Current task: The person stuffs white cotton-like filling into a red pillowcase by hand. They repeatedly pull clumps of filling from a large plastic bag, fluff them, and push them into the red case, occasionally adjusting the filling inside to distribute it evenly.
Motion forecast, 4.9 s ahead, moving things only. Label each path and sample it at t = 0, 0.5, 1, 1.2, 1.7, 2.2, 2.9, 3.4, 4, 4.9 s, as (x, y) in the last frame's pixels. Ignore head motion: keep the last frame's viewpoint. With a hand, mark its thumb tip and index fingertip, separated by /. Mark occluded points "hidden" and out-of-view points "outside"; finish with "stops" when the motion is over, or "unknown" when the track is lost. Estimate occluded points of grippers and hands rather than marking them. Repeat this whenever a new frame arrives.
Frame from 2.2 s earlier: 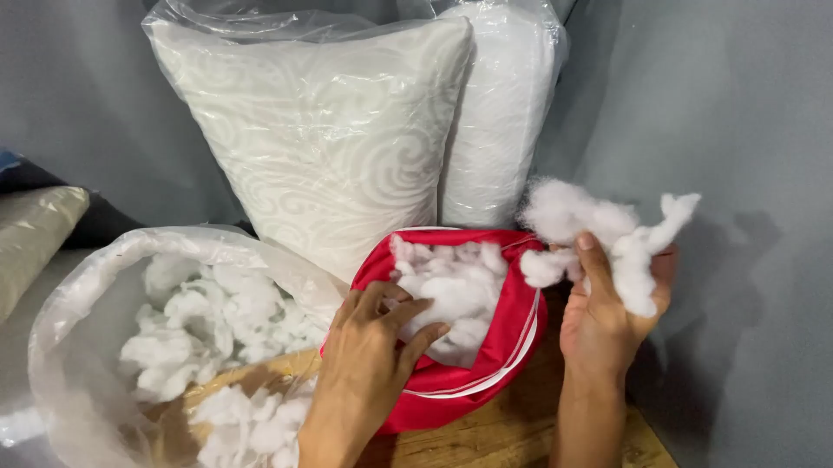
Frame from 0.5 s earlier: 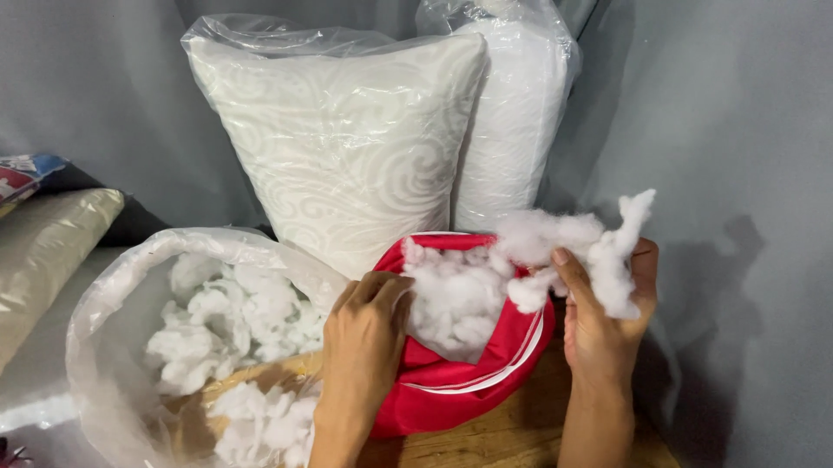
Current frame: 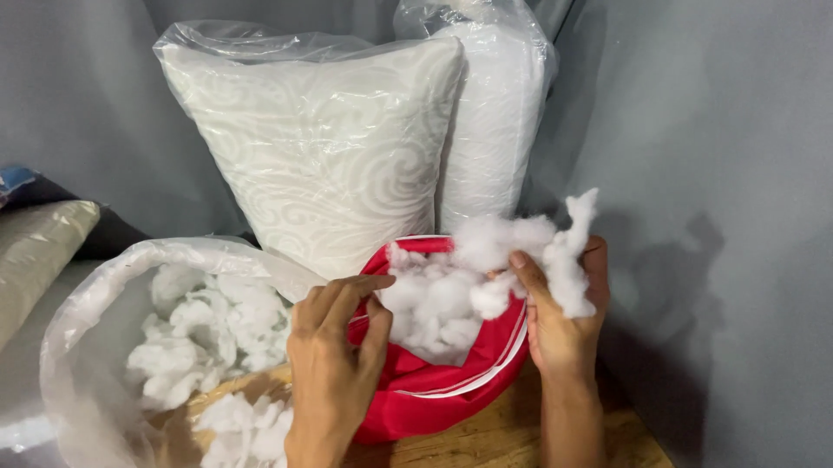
clump of white filling: (527, 255) (607, 244) (633, 244) (641, 245) (640, 245) (638, 245) (637, 245) (634, 245) stops
left hand: (374, 305)/(391, 284) (479, 277)/(468, 272) (490, 284)/(468, 292) (494, 293)/(469, 296) (489, 277)/(482, 274) (478, 290)/(458, 275) (489, 277)/(471, 277) (487, 272)/(471, 271) (498, 285)/(476, 274) (479, 288)/(471, 268)
right hand: (514, 260)/(558, 235) (587, 242)/(657, 211) (611, 239)/(672, 226) (616, 234)/(676, 228) (618, 235)/(675, 229) (614, 236)/(670, 235) (613, 235)/(669, 233) (613, 239)/(670, 234) (612, 236)/(669, 229) (607, 235)/(664, 229)

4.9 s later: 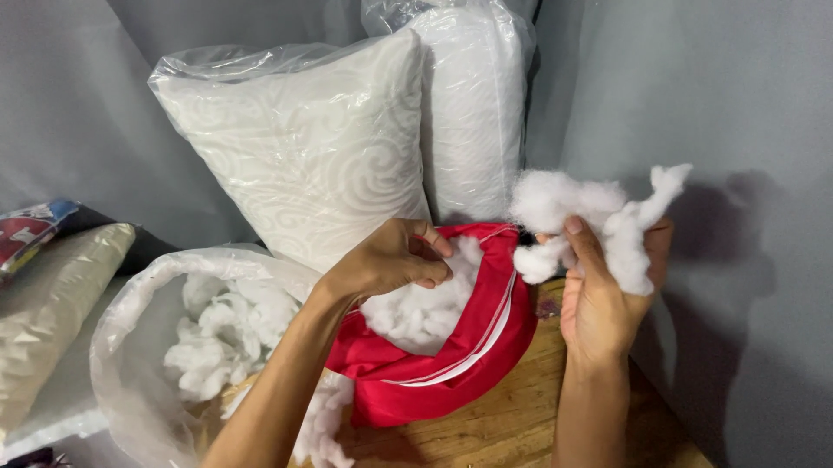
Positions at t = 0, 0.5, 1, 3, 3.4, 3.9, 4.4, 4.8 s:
clump of white filling: (594, 221) (596, 223) (606, 226) (518, 239) (511, 229) (536, 224) (507, 223) (561, 209)
left hand: (454, 280)/(451, 259) (454, 262)/(446, 246) (407, 230)/(404, 216) (378, 429)/(388, 389) (334, 212)/(424, 210) (329, 213)/(432, 208) (437, 270)/(415, 225) (420, 254)/(422, 238)
right hand: (569, 218)/(625, 207) (574, 218)/(633, 208) (578, 223)/(658, 192) (497, 240)/(546, 220) (491, 233)/(538, 210) (516, 227)/(564, 214) (497, 227)/(541, 195) (540, 216)/(597, 189)

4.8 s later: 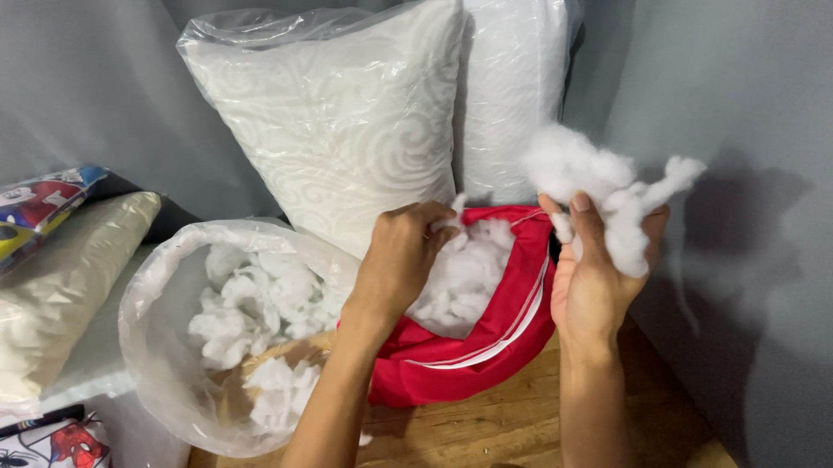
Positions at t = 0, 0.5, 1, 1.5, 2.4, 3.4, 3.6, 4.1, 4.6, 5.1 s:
clump of white filling: (604, 190) (580, 192) (528, 205) (573, 207) (541, 213) (537, 205) (520, 207) (504, 223) (522, 221) (523, 223)
left hand: (447, 233)/(449, 216) (448, 254)/(459, 244) (449, 204)/(448, 185) (466, 268)/(467, 262) (455, 212)/(457, 200) (445, 272)/(455, 263) (474, 240)/(451, 199) (459, 226)/(454, 192) (445, 229)/(433, 186) (467, 228)/(465, 210)
right hand: (580, 197)/(646, 169) (555, 194)/(607, 177) (503, 203)/(526, 200) (540, 192)/(561, 192) (531, 197)/(542, 186) (512, 214)/(547, 178) (492, 224)/(518, 188) (481, 234)/(496, 217) (511, 212)/(534, 225) (499, 225)/(534, 239)

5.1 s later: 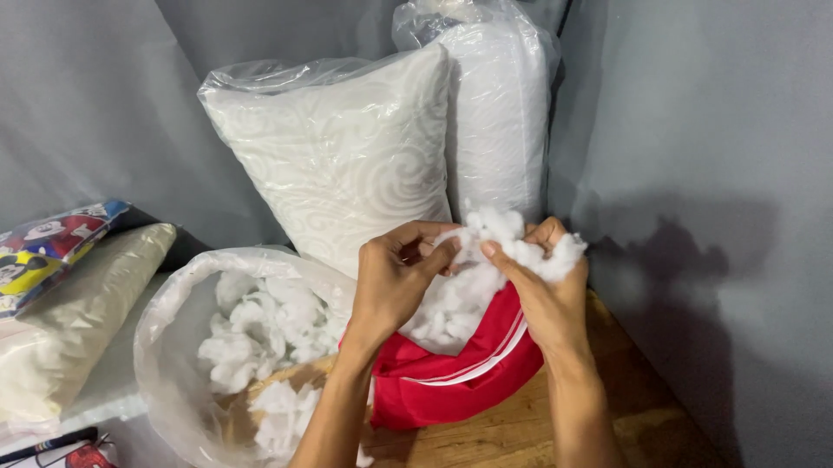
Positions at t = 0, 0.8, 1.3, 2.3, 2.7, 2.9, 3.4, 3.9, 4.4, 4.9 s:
clump of white filling: (510, 243) (535, 239) (488, 240) (534, 229) (509, 237) (487, 241) (497, 238) (553, 223) (521, 235) (605, 222)
left hand: (458, 248)/(456, 232) (430, 286)/(436, 284) (486, 284)/(463, 238) (440, 311)/(443, 309) (477, 294)/(441, 261) (477, 271)/(462, 249) (486, 261)/(470, 214) (383, 217)/(382, 206) (479, 264)/(476, 247) (436, 242)/(438, 221)
right hand: (488, 245)/(522, 258) (510, 224)/(532, 239) (484, 233)/(492, 243) (527, 225)/(552, 207) (498, 236)/(512, 228) (487, 240)/(501, 235) (501, 236)/(520, 232) (557, 217)/(573, 209) (518, 229)/(539, 221) (609, 220)/(633, 220)

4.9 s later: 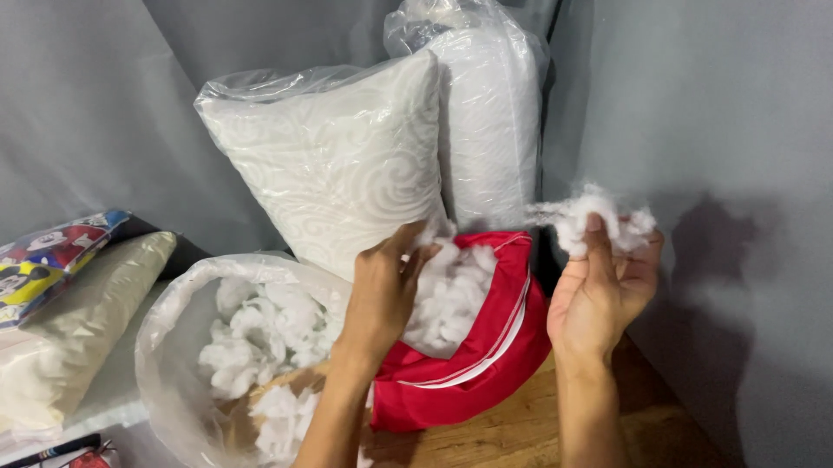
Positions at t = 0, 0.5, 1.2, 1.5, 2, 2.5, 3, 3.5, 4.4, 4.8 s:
clump of white filling: (596, 221) (585, 220) (505, 239) (471, 235) (460, 246) (513, 227) (482, 234) (448, 242) hidden hidden
left hand: (431, 243)/(432, 223) (454, 286)/(455, 277) (513, 281)/(478, 224) (463, 240)/(451, 244) (429, 226)/(428, 246) (447, 271)/(438, 236) (480, 281)/(461, 253) (420, 236)/(418, 226) (480, 354)/(493, 337) (454, 334)/(435, 338)
right hand: (601, 219)/(624, 219) (586, 217)/(611, 215) (504, 234)/(528, 233) (493, 240)/(517, 226) (478, 255)/(486, 239) (509, 236)/(528, 213) (490, 250)/(501, 223) (482, 261)/(486, 241) (500, 301)/(477, 310) (475, 283)/(467, 277)

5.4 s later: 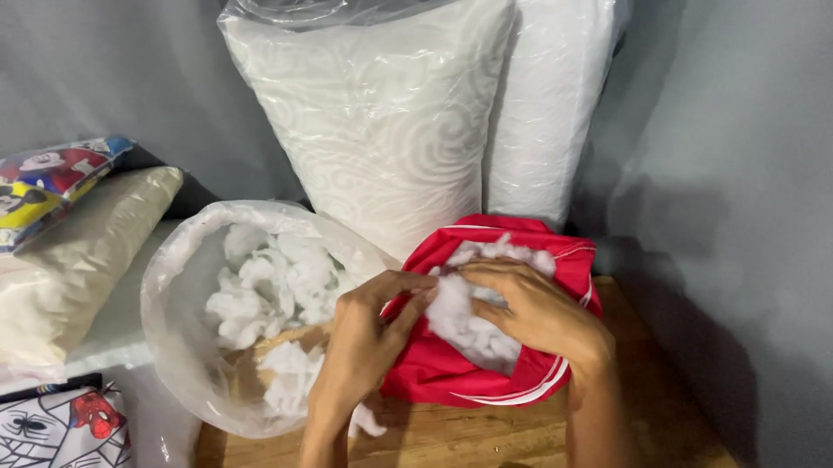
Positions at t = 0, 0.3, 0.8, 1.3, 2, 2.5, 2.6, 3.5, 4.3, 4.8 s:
red pillowcase: (487, 315) (487, 315) (477, 310) (476, 313) (471, 323) (467, 323) (468, 325) (464, 326) (459, 328) (458, 336)
left hand: (426, 292)/(434, 282) (355, 268)/(358, 258) (395, 289)/(382, 305) (393, 286)/(392, 289) (368, 270)/(371, 280) (367, 263)/(374, 274) (371, 263)/(376, 274) (371, 270)/(378, 279) (390, 312)/(399, 270) (416, 298)/(381, 251)
right hand: (465, 310)/(450, 279) (467, 284)/(456, 256) (441, 325)/(439, 327) (444, 266)/(442, 249) (438, 298)/(445, 288) (430, 285)/(429, 278) (465, 245)/(468, 240) (456, 266)/(449, 253) (485, 329)/(465, 282) (566, 284)/(600, 252)

